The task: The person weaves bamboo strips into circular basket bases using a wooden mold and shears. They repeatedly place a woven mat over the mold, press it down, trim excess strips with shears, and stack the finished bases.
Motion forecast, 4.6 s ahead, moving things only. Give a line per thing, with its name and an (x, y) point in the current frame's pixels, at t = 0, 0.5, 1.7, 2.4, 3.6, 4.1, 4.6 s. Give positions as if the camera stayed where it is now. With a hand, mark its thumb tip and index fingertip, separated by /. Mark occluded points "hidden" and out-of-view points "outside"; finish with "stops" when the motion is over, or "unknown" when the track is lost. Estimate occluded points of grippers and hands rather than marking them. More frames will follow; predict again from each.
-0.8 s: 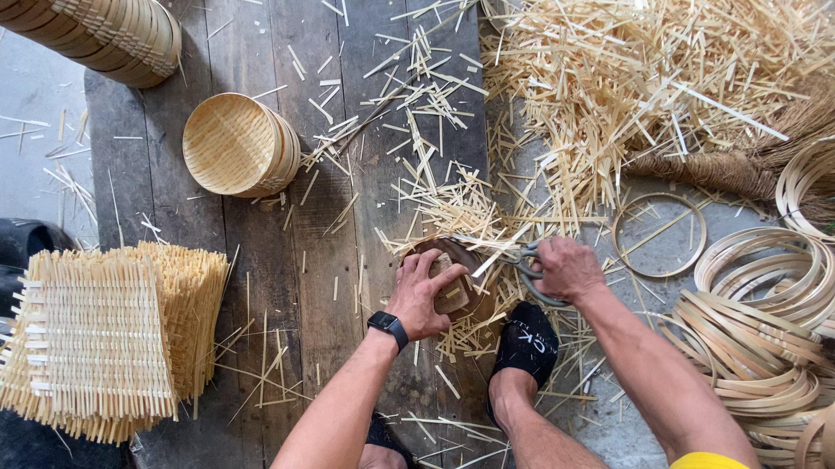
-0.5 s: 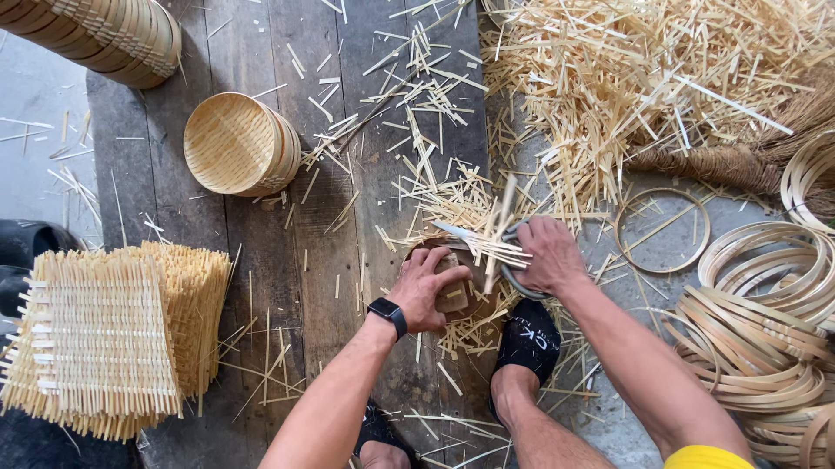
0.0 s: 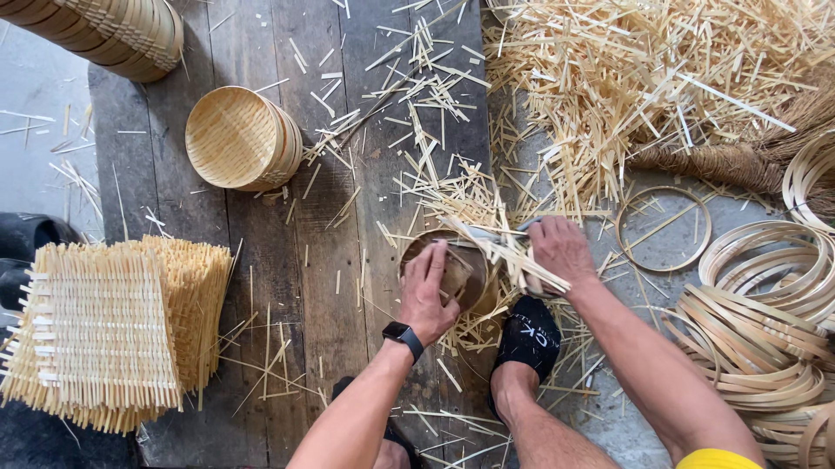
large metal shears: (511, 245) (510, 251) (508, 245) (515, 248) (570, 217) stops
left hand: (453, 301)/(443, 240) (431, 300)/(455, 247) (444, 311)/(452, 252) (453, 315)/(468, 266) (422, 246)/(414, 238) (421, 271)/(413, 267) (434, 293)/(439, 290)
right hand: (537, 240)/(541, 233) (540, 235)/(538, 233) (543, 246)/(542, 243) (553, 252)/(546, 256) (498, 274)/(505, 270) (495, 281)/(499, 282) (474, 289)/(474, 295)

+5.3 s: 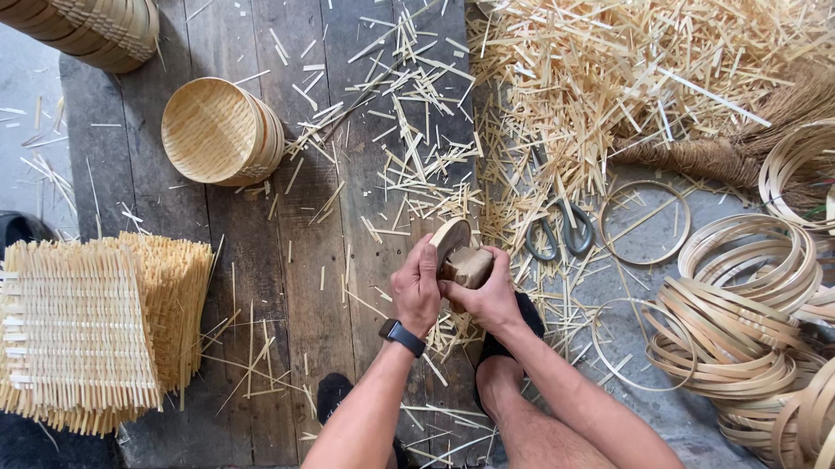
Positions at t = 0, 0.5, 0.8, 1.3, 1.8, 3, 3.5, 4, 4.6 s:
round wooden mold with block handle: (463, 262) (469, 261) (510, 271) (490, 313) (496, 308) (397, 310) (380, 291) (380, 291) (425, 304)
round woven bamboo basket base: (444, 245) (450, 243) (400, 265) (381, 267) (190, 137) (181, 142) (160, 126) (160, 122) (142, 177)
left hand: (429, 250)/(431, 233) (438, 250)/(439, 232) (359, 237)/(368, 259) (424, 298)/(416, 276) (234, 187)/(242, 176) (173, 164)/(133, 170) (195, 162)/(182, 156) (198, 159)/(176, 159) (279, 282)/(266, 239)
right hand: (441, 289)/(484, 250) (449, 287)/(485, 250) (530, 292)/(515, 270) (516, 327)/(502, 290) (527, 315)/(509, 301) (403, 331)/(394, 261) (221, 96)/(221, 63) (234, 96)/(230, 61) (445, 344)/(429, 262)

